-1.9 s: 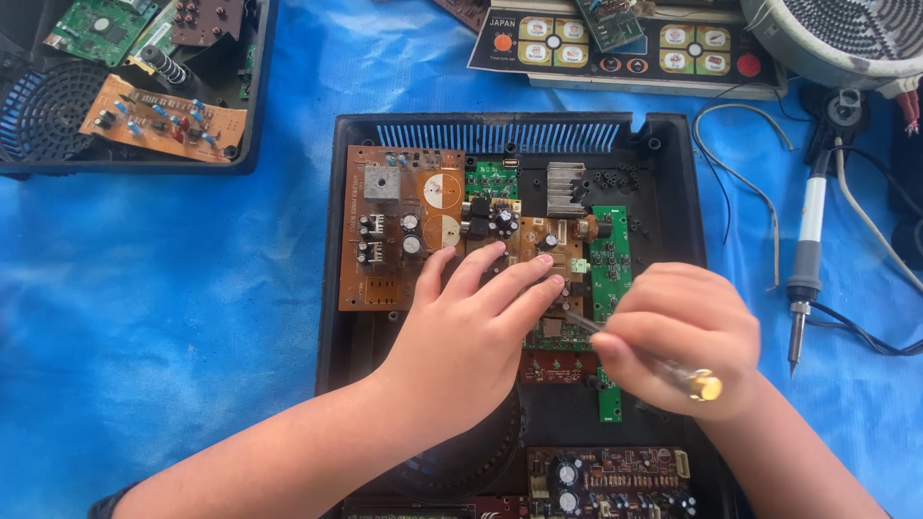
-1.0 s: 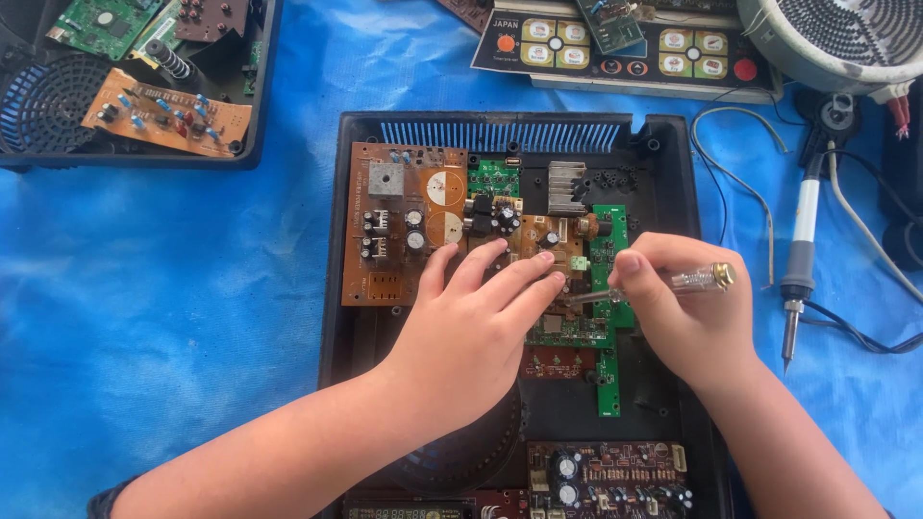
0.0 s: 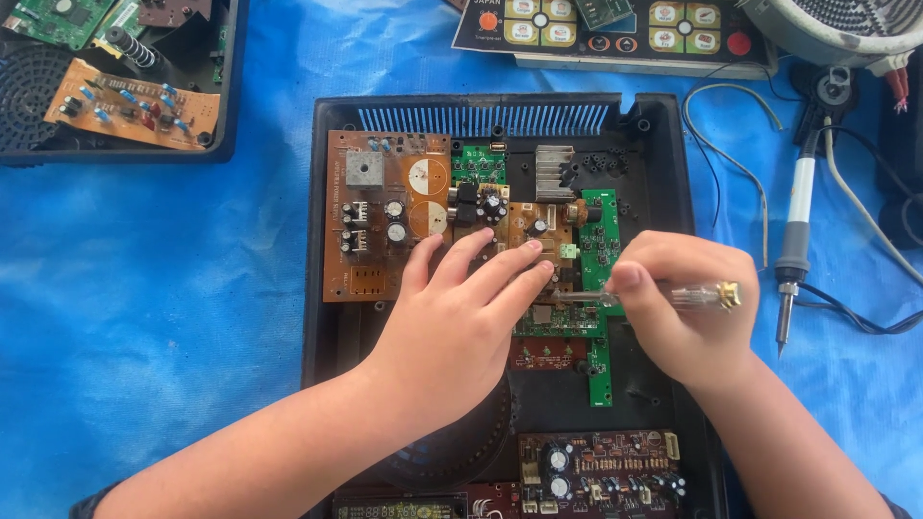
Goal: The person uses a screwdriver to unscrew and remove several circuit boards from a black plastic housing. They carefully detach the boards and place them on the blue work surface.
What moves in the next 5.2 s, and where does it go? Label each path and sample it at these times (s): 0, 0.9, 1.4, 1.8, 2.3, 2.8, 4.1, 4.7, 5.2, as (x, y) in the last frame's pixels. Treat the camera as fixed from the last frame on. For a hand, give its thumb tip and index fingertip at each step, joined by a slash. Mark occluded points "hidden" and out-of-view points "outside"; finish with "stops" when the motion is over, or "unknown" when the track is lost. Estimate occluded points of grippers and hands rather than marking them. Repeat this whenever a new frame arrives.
clear tester screwdriver: (652, 297) (631, 199) (564, 170) (555, 169) (574, 168) (579, 175) (581, 193) (577, 200) (586, 188)
left hand: (505, 317)/(547, 271) (525, 339)/(538, 280) (524, 335)/(535, 278) (522, 330)/(538, 280) (522, 329)/(537, 276) (520, 325)/(536, 274) (518, 317)/(536, 273) (519, 323)/(537, 273) (520, 332)/(536, 277)
right hand: (621, 258)/(616, 298) (611, 144)/(595, 215) (508, 134)/(549, 203) (502, 139)/(549, 207) (526, 126)/(572, 198) (529, 137)/(579, 199) (529, 155)/(576, 213) (523, 159)/(555, 205) (532, 154)/(576, 209)

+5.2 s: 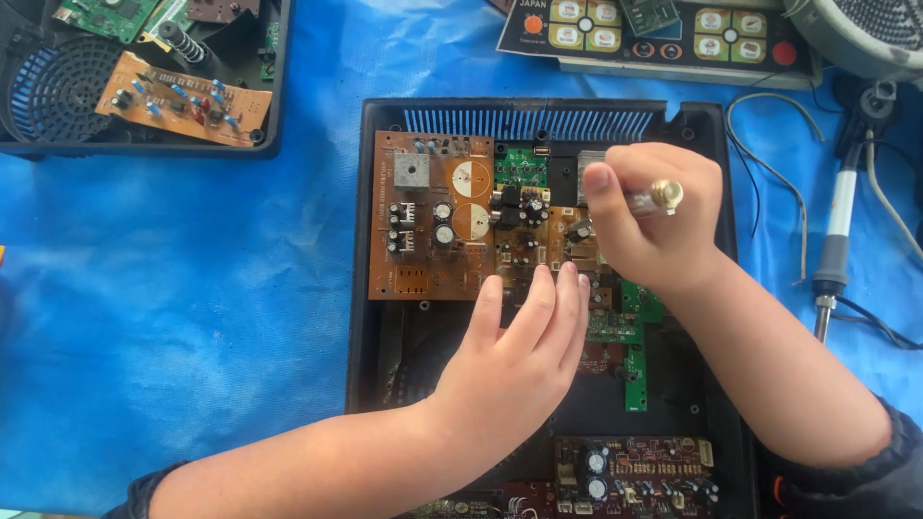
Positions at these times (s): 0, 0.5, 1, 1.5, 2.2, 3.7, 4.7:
clear tester screwdriver: (643, 203) (634, 208) (622, 205) (651, 186) (620, 189) (624, 157) (628, 147)
right hand: (594, 169)/(628, 222) (587, 171)/(615, 223) (566, 193)/(603, 222) (607, 167)/(610, 208) (573, 168)/(581, 198) (603, 109)/(607, 180) (611, 102)/(633, 118)

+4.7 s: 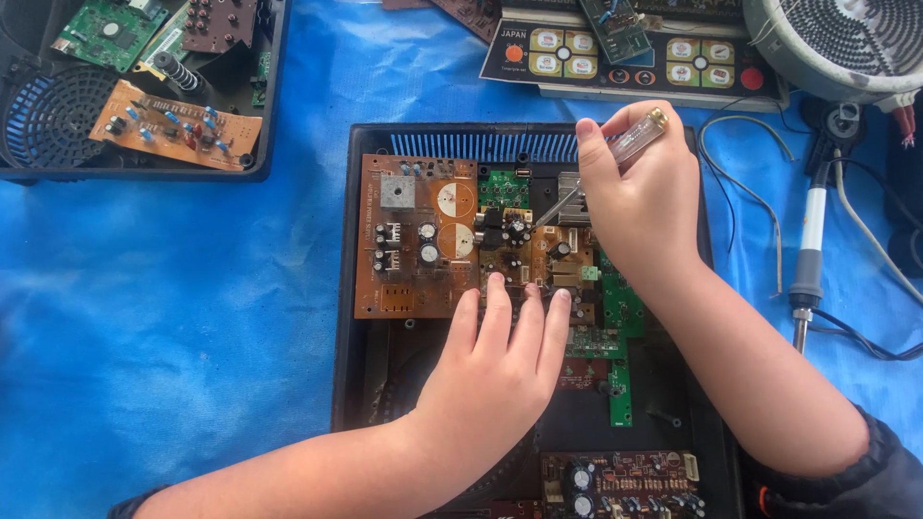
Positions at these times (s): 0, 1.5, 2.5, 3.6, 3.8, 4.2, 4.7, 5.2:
clear tester screwdriver: (603, 167) (652, 196) (723, 301) (658, 259) (710, 327) (781, 421) outside outside
dark brown circuit board with capacitors: (622, 487) (622, 487) (622, 487) (622, 487) (622, 487) (622, 487) (610, 459) (600, 456)
long dark red display board: hidden hidden hidden hidden hidden outside outside (485, 513)
left hand: (535, 342)/(562, 296) (545, 327)/(565, 288) (548, 331)/(559, 291) (543, 326)/(559, 291) (539, 354)/(561, 303) (463, 441)/(488, 369) outside outside
right hand: (585, 125)/(607, 140) (633, 131)/(629, 150) (677, 246)/(664, 241) (619, 231)/(626, 212) outside (800, 466)/(783, 426) outside/(609, 470) (599, 515)/(589, 454)

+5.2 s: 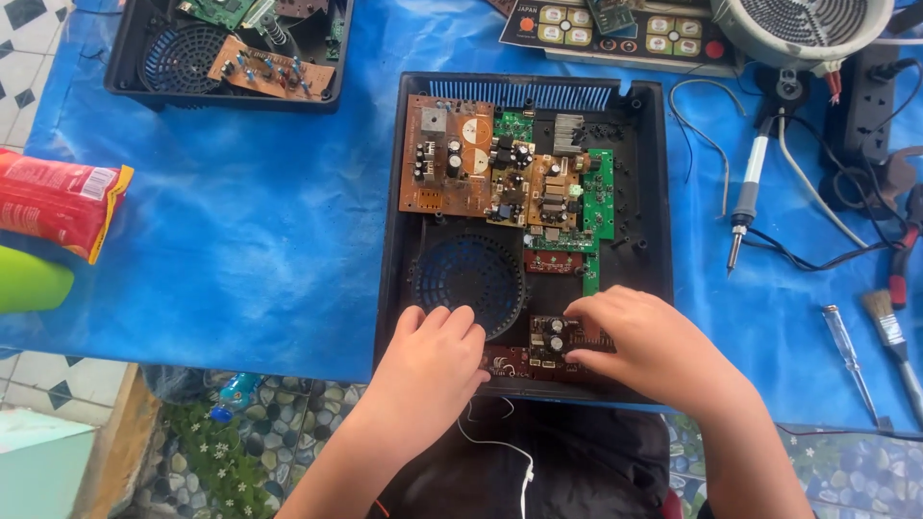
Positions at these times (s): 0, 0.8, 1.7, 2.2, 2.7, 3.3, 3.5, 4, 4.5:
dark brown circuit board with capacitors: (580, 342) (648, 344) (646, 343) (749, 334) stops
long dark red display board: (487, 360) (525, 331) (612, 336) (719, 330) (715, 318) stops
left hand: (483, 371)/(464, 363) (522, 355)/(508, 329) (592, 327)/(607, 326) (509, 307)/(524, 298) (492, 295)/(501, 286) (492, 298)/(503, 290) (492, 299)/(503, 290) (500, 307)/(505, 295) (502, 307)/(506, 294)
right hand: (571, 360)/(567, 323) (633, 342)/(674, 294) (639, 323)/(664, 278) (735, 296)/(826, 264) (554, 267)/(557, 235) (547, 260)/(555, 222) (557, 248)/(551, 221) (558, 249)/(543, 210) (560, 238)/(543, 211)

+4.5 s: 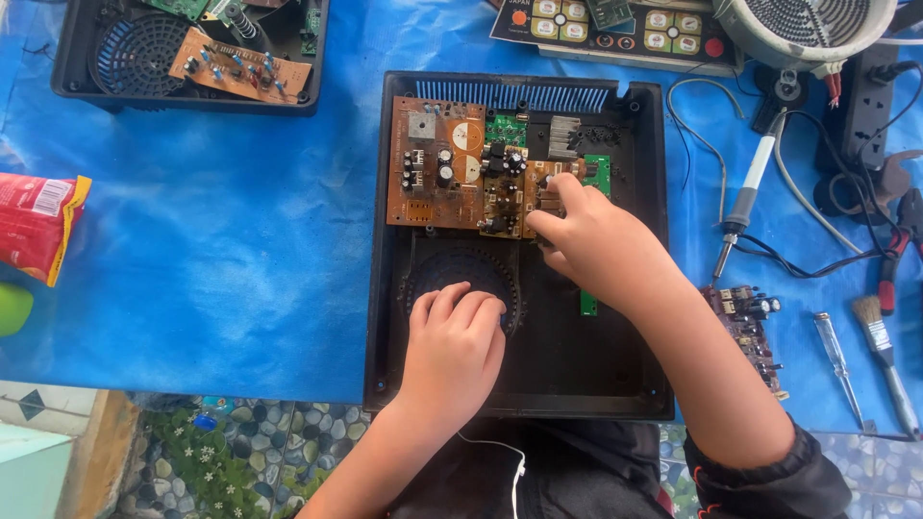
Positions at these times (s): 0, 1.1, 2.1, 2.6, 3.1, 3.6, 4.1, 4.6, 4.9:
large brown circuit board: (436, 163) (436, 163) (436, 163) (384, 167) (378, 157) (382, 157) (364, 126) stops
tan circuit board with small green and red boards: (551, 200) (709, 226) (686, 220) stops
long green circuit board: (596, 187) (596, 187) (549, 234) (539, 227) (500, 191) (463, 156) (475, 167) (480, 154) (555, 152)
small yellow circuit board with black jacks: (503, 190) (503, 190) (503, 190) (503, 190) (456, 195) (458, 196) (450, 203) (455, 200) (514, 183)
left hand: (497, 324)/(502, 309) (378, 278)/(363, 315) (308, 261)/(283, 248) (400, 195)/(375, 140) (398, 184)/(376, 150) (404, 186)/(382, 152) (393, 168)/(367, 136) stops
right hand: (557, 250)/(539, 222) (685, 266)/(680, 246) (522, 218)/(559, 186) (526, 204)/(555, 182) (459, 174)/(486, 150) (425, 202)/(474, 147) (456, 192)/(475, 160) (460, 188)/(469, 152) (513, 181)/(528, 135)

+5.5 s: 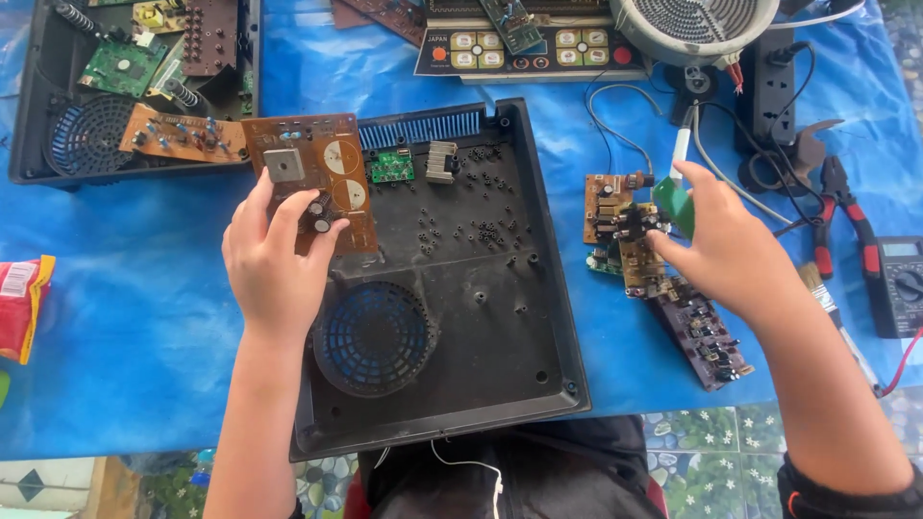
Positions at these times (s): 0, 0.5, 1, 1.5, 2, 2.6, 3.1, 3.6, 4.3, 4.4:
large brown circuit board: (312, 186) (355, 226) (626, 355) (661, 283) (624, 315) (629, 309) stops
long green circuit board: (674, 206) (626, 286) (652, 327) (693, 395) stops
small green circuit board: (391, 166) (391, 166) (391, 166) (391, 166) (391, 166) (391, 166) (371, 165) (395, 167) (696, 274) hidden
silver finned heat sink: (441, 163) (441, 163) (441, 163) (441, 163) (441, 163) (425, 154) hidden hidden hidden hidden
left hand: (337, 223)/(312, 198) (384, 282)/(361, 263) (604, 401)/(620, 378) (422, 404)/(481, 390) (418, 399)/(468, 385) (433, 402)/(459, 386) (434, 399)/(456, 383) (428, 395)/(457, 384) (437, 400)/(474, 387) (438, 403)/(476, 388)
right hand: (654, 236)/(677, 164) (597, 304)/(626, 288) (662, 373)/(633, 351) (716, 258)/(702, 275) (621, 283)/(631, 271) (413, 173)/(408, 144) (379, 179)/(375, 149) (393, 192)/(392, 149) (673, 274)/(671, 249) (661, 291)/(676, 251)

